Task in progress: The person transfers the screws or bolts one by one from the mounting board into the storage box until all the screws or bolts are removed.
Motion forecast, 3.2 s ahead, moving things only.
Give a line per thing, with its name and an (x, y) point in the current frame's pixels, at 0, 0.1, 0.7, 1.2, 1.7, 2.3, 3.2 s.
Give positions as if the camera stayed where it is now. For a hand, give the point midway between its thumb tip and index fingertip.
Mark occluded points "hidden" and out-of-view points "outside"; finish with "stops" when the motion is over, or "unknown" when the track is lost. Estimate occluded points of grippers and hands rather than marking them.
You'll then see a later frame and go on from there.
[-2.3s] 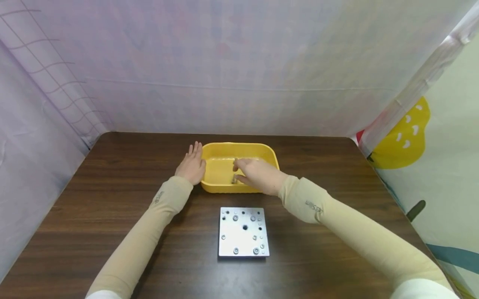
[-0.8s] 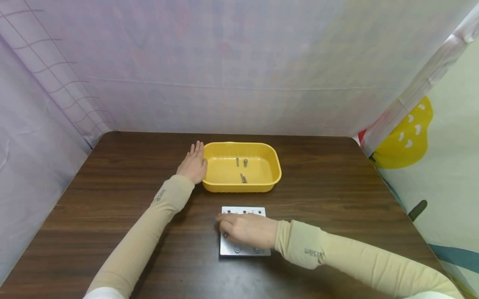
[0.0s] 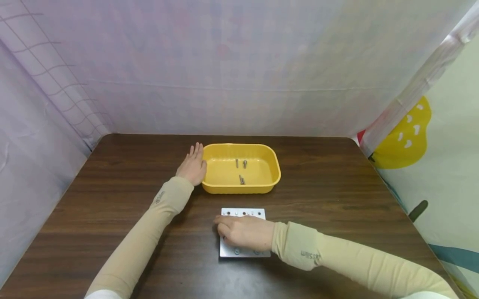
small silver screw: (224, 237) (224, 237) (225, 232) (232, 199) (244, 173) (250, 162) (252, 167)
right hand: (230, 229) (231, 229) (231, 227) (237, 191) (251, 169) (257, 158) (253, 154)

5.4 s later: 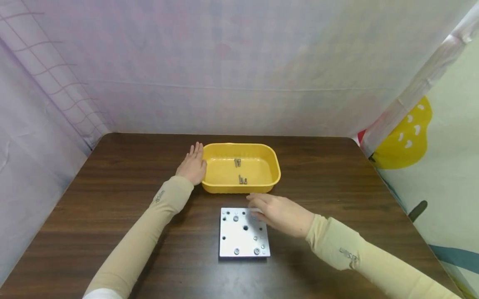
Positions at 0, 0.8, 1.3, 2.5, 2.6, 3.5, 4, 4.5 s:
small silver screw: (255, 238) (255, 237) (256, 237) (253, 226) (253, 220) (252, 183) (251, 170) (250, 164)
right hand: (257, 208) (259, 228) (261, 235) (260, 221) (260, 215) (258, 175) (257, 165) (255, 159)

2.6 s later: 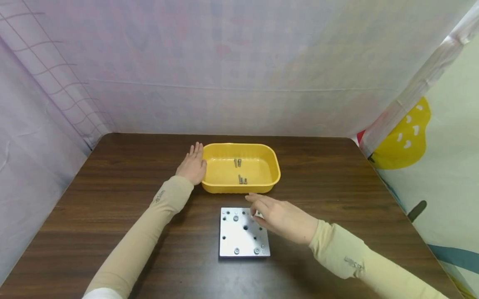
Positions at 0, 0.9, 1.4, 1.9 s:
small silver screw: (253, 219) (253, 182) (251, 170) (250, 164)
right hand: (260, 215) (258, 175) (257, 165) (255, 159)

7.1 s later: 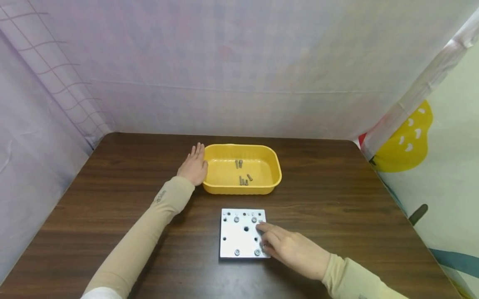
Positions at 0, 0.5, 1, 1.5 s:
small silver screw: (263, 247) (265, 235) (263, 215) (254, 188)
right hand: (271, 243) (272, 230) (270, 208) (261, 179)

